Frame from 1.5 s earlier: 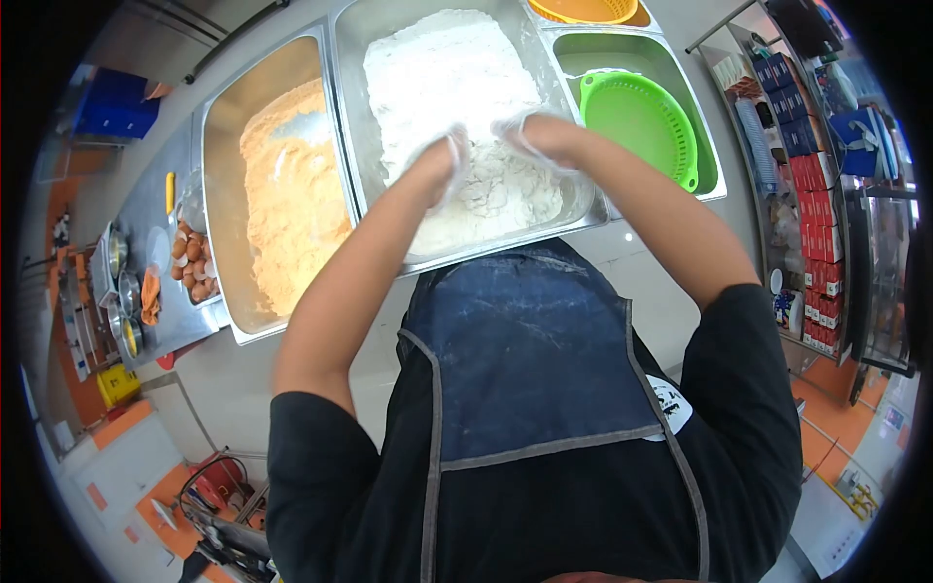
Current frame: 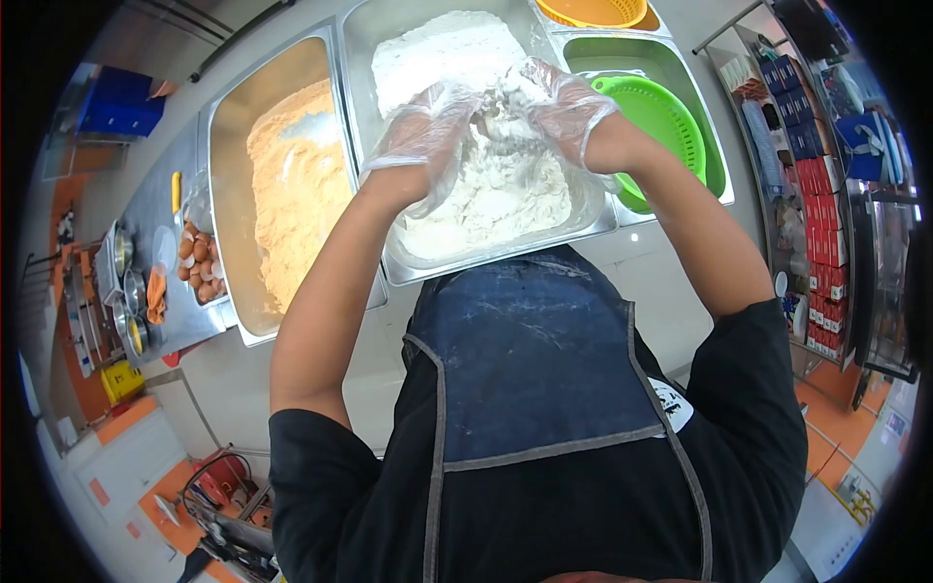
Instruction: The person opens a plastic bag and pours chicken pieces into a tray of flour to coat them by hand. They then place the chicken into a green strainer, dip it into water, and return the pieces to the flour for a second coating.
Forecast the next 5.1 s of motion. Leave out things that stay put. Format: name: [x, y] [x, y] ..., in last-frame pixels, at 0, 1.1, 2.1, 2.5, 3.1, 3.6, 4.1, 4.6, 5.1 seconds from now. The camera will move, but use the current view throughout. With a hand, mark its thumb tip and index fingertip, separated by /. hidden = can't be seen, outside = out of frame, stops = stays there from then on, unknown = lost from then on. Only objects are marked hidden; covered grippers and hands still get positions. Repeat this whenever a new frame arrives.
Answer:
flour-coated chicken pieces: [500, 114] [495, 174] [496, 145] [503, 165] [498, 167] [499, 125] [498, 119] [492, 195] [506, 189]
left hand: [462, 103]/[446, 99] [465, 117]/[485, 129] [452, 138]/[451, 116] [470, 115]/[473, 119] [482, 125]/[480, 128] [460, 115]/[457, 96] [457, 96]/[454, 89] [493, 152]/[489, 154] [474, 150]/[486, 162]
right hand: [534, 105]/[517, 70] [482, 132]/[481, 135] [530, 108]/[521, 118] [529, 121]/[529, 130] [491, 124]/[489, 119] [516, 107]/[510, 88] [532, 98]/[527, 98] [502, 174]/[500, 164] [513, 132]/[503, 150]

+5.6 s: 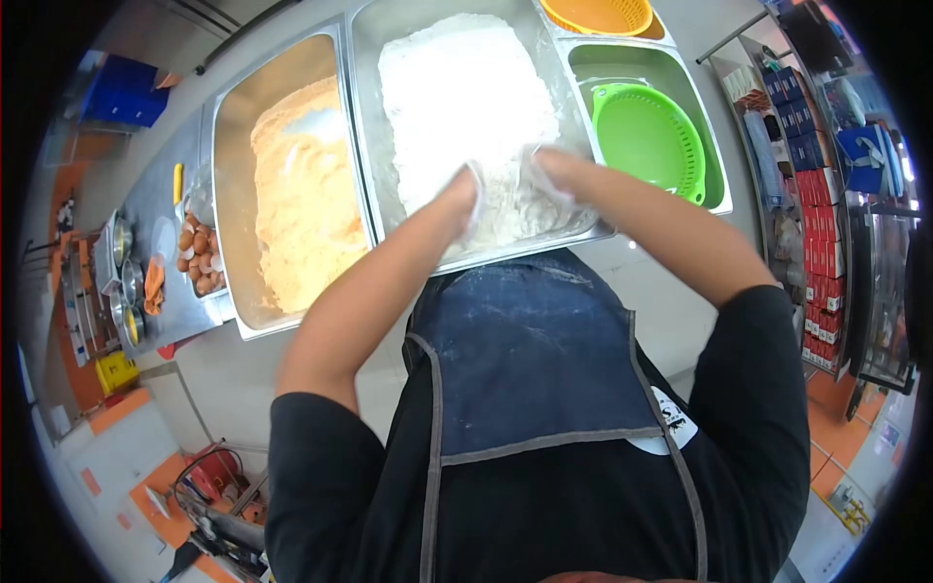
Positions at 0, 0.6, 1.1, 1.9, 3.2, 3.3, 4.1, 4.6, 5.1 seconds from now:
flour-coated chicken pieces: [510, 204] [513, 207] [503, 199] [467, 198] [473, 158] [481, 158] [476, 194] [506, 157] [504, 213]
left hand: [495, 151]/[519, 164] [501, 149]/[512, 157] [492, 151]/[503, 156] [481, 157]/[497, 168] [472, 138]/[468, 121] [473, 147]/[468, 124] [484, 147]/[496, 154] [469, 149]/[470, 143] [489, 150]/[504, 162]
right hand: [519, 157]/[510, 165] [500, 153]/[489, 162] [490, 155]/[490, 151] [468, 180]/[472, 174] [494, 139]/[490, 136] [500, 142]/[495, 137] [484, 178]/[483, 167] [514, 108]/[533, 99] [504, 181]/[506, 181]

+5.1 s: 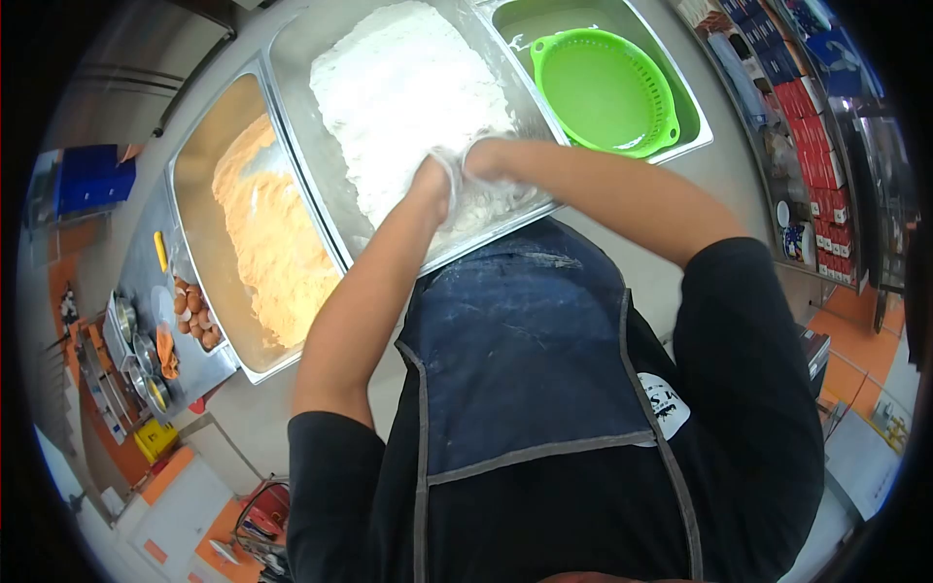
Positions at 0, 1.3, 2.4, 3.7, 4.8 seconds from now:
flour-coated chicken pieces: [474, 197] [446, 195] [451, 156] [450, 177] [478, 114]
left hand: [440, 137]/[461, 144] [414, 123]/[423, 120] [408, 136]/[413, 137] [423, 136]/[435, 139] [420, 130]/[426, 131]
right hand: [464, 165]/[468, 163] [472, 174]/[476, 152] [482, 124]/[473, 89] [470, 165]/[449, 134] [495, 116]/[483, 85]

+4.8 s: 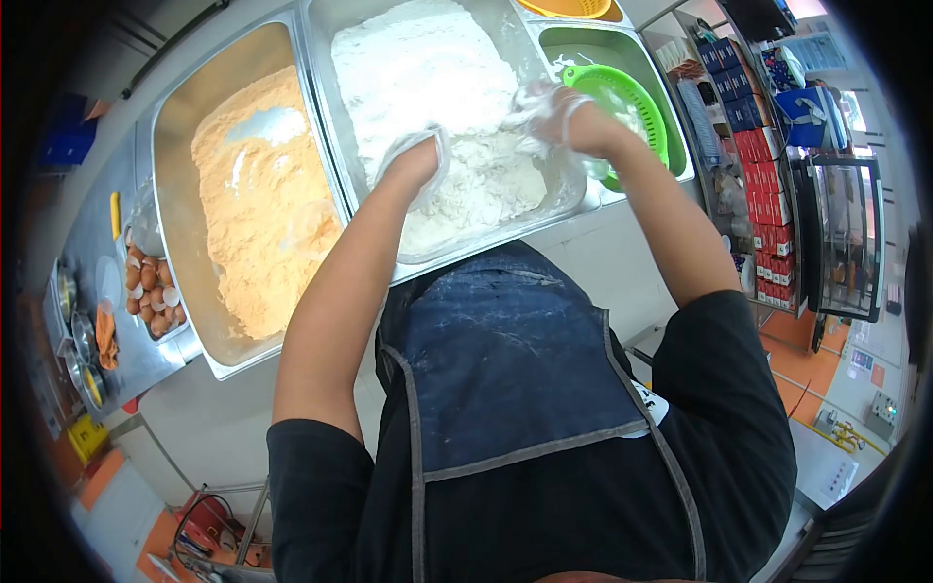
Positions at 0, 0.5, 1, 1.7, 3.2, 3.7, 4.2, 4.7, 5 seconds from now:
flour-coated chicken pieces: [525, 120] [626, 132] [621, 138] [463, 170] [503, 140] [507, 159] [498, 159] [492, 178] [504, 179]
left hand: [446, 124]/[443, 127] [445, 119]/[440, 122] [455, 134]/[454, 141] [426, 120]/[457, 130] unknown
right hand: [537, 125]/[528, 95] [635, 110]/[635, 93] [462, 159]/[457, 152] [473, 144]/[471, 129] [518, 143]/[508, 108] [509, 156]/[491, 121] [518, 148]/[492, 120] [509, 187]/[482, 149] [516, 175]/[494, 153]

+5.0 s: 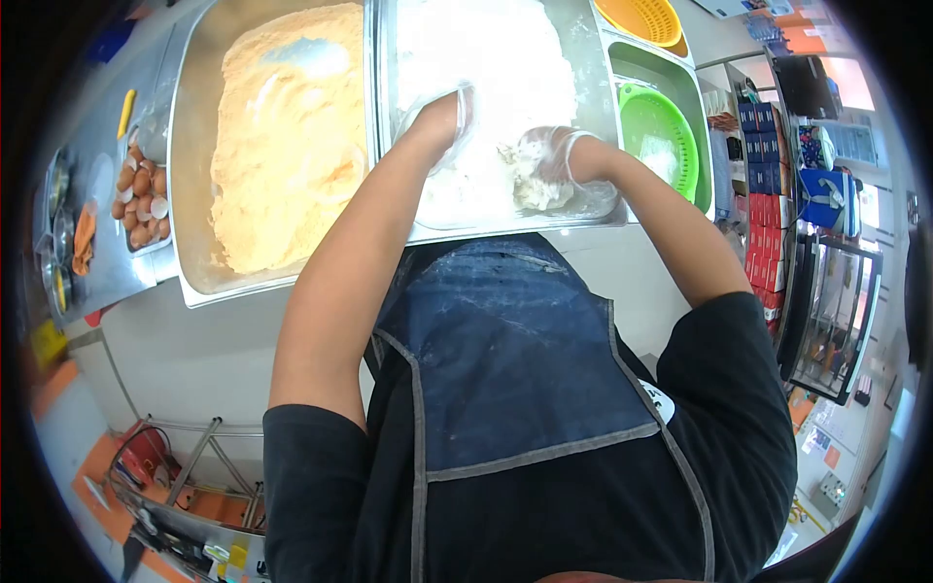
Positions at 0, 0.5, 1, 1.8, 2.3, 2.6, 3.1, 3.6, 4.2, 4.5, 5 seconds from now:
flour-coated chicken pieces: [534, 172] [584, 139] [651, 160] [656, 159] [520, 158] [540, 148] [545, 144] [538, 131] [572, 137] [505, 145] [549, 130]
left hand: [480, 89]/[488, 90] [479, 95]/[487, 95] [475, 111]/[477, 108] [466, 139]/[459, 134] [520, 112]/[525, 128] [505, 123]/[501, 116] [530, 93]/[520, 108] [551, 87]/[548, 103] [543, 88]/[527, 95] [513, 98]/[509, 110] [508, 86]/[507, 97]
right hand: [548, 171]/[531, 143] [594, 127]/[590, 100] [660, 135]/[663, 120] [525, 137]/[505, 124] [514, 133]/[512, 137] [561, 139]/[569, 113] [571, 155]/[571, 139] [541, 135]/[541, 108] [578, 145]/[564, 121] [529, 164]/[524, 133] [561, 139]/[547, 111]

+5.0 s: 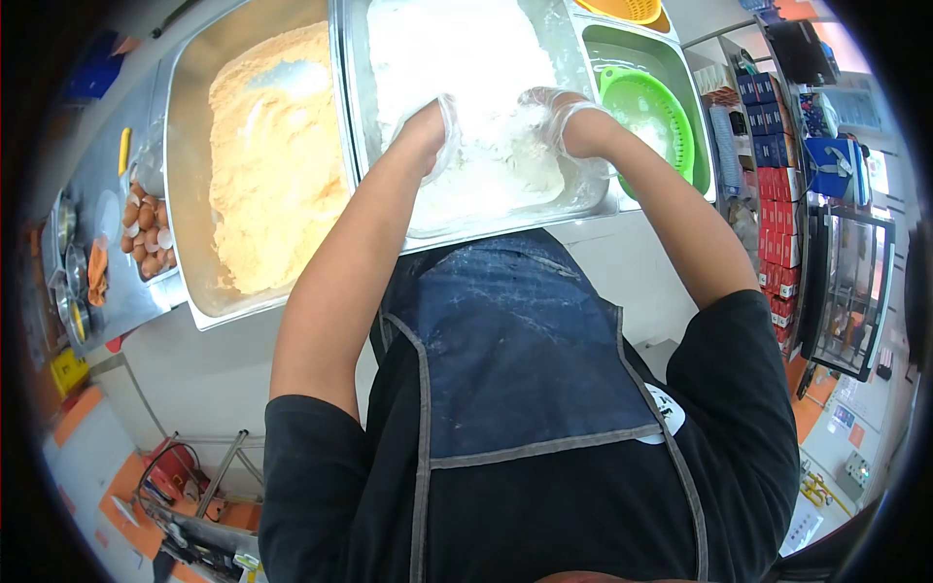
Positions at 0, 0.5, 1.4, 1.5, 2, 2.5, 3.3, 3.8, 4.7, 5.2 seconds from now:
flour-coated chicken pieces: [532, 124] [633, 124] [647, 142] stops
left hand: [480, 86]/[484, 97] [491, 125]/[484, 124] [434, 129]/[430, 128] [445, 128]/[446, 127] [459, 116]/[456, 122] [477, 117]/[468, 115] [469, 135]/[459, 137] [436, 117]/[426, 121] [500, 87]/[498, 92] [459, 88]/[459, 86]
right hand: [544, 132]/[528, 105] [636, 104]/[633, 86] [528, 140]/[516, 128] [525, 153]/[512, 136] [521, 118]/[510, 86] [524, 128]/[520, 117] [560, 161]/[552, 154] [480, 151]/[476, 142] [527, 84]/[507, 87] [531, 100]/[522, 93]

